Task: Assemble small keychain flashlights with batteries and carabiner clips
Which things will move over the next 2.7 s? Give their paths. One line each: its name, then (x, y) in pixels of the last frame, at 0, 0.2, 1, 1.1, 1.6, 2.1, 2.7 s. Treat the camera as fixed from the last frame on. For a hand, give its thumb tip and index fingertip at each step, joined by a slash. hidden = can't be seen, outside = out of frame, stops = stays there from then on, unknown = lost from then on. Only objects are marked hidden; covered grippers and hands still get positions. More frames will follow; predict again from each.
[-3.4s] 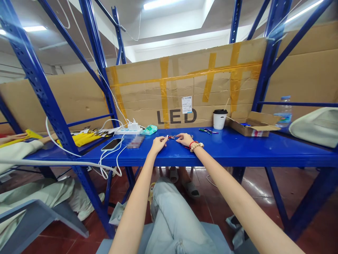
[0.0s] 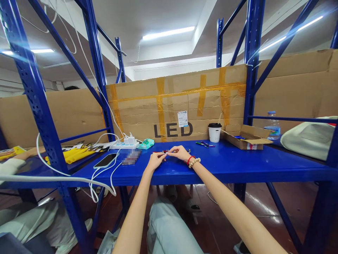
right hand: (167, 153)/(168, 153) (167, 154)/(167, 154) (170, 154)/(170, 148) (170, 155)/(169, 149) (171, 153)/(171, 150) (174, 155)/(173, 153) (176, 156)/(176, 155)

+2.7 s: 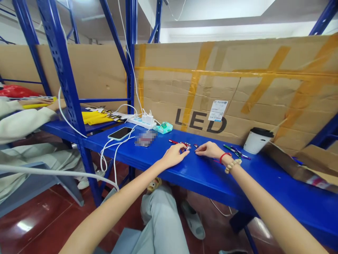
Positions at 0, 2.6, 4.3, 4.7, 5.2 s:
blue mini flashlight body: (184, 150) hidden (198, 138) (197, 142) (197, 141)
left hand: (189, 152)/(188, 151) (199, 155)/(199, 154) (200, 138)/(197, 145) (199, 143)/(199, 146) (197, 142)/(195, 144)
right hand: (196, 154)/(196, 152) (189, 134)/(190, 134) (211, 149)/(212, 152) (199, 135)/(199, 136) (202, 132)/(200, 132)

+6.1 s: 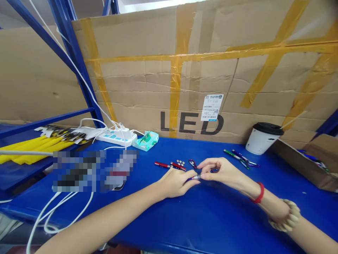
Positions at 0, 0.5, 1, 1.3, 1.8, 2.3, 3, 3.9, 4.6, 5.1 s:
blue mini flashlight body: (194, 178) (196, 184) (197, 189) (197, 185) (197, 178) (196, 176) (197, 181) (196, 181) (192, 175) (183, 169)
flashlight end cap with key ring: (199, 176) (203, 183) (202, 188) (201, 184) (203, 177) (201, 175) (204, 181) (201, 181) (198, 174) (187, 163)
left hand: (197, 180)/(193, 181) (201, 186)/(200, 189) (198, 191)/(197, 193) (198, 188)/(199, 188) (200, 180)/(204, 180) (198, 177)/(201, 176) (202, 181)/(202, 183) (199, 184)/(201, 182) (197, 176)/(198, 173) (191, 170)/(189, 170)
right hand: (199, 175)/(196, 169) (202, 184)/(204, 184) (201, 188)/(204, 189) (200, 186)/(203, 188) (201, 181)/(205, 185) (200, 177)/(204, 182) (208, 180)/(206, 180) (199, 180)/(202, 184) (208, 173)/(205, 166) (213, 161)/(214, 162)

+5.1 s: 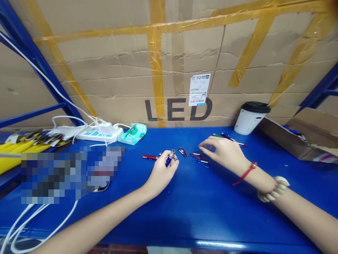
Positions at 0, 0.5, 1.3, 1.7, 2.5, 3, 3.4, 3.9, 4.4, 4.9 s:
blue mini flashlight body: (170, 159) (170, 160) (172, 162) (170, 160) (175, 166) (177, 164) (181, 170) (178, 164) (180, 170) (209, 138)
blue carabiner clip: (204, 164) (197, 168) (181, 167) (178, 168) (183, 173) (185, 156) (185, 161) (183, 158) (193, 170) hidden
flashlight end cap with key ring: (173, 153) (173, 154) (173, 155) (172, 155) (179, 162) (181, 161) (186, 165) (182, 159) (188, 170) hidden
left hand: (178, 160)/(176, 160) (179, 162)/(176, 161) (184, 159)/(178, 164) (180, 158)/(174, 165) (182, 165)/(175, 172) (185, 165)/(181, 167) (189, 170)/(185, 182) (184, 163)/(184, 171) (186, 172)/(184, 170) (181, 167)/(181, 158)
right hand: (201, 147)/(202, 148) (203, 168)/(200, 170) (187, 165)/(188, 162) (188, 169)/(180, 159) (186, 173)/(184, 171) (192, 161)/(187, 156) (192, 168)/(184, 158) (191, 164)/(183, 155) (185, 170)/(175, 156) (215, 139)/(212, 138)

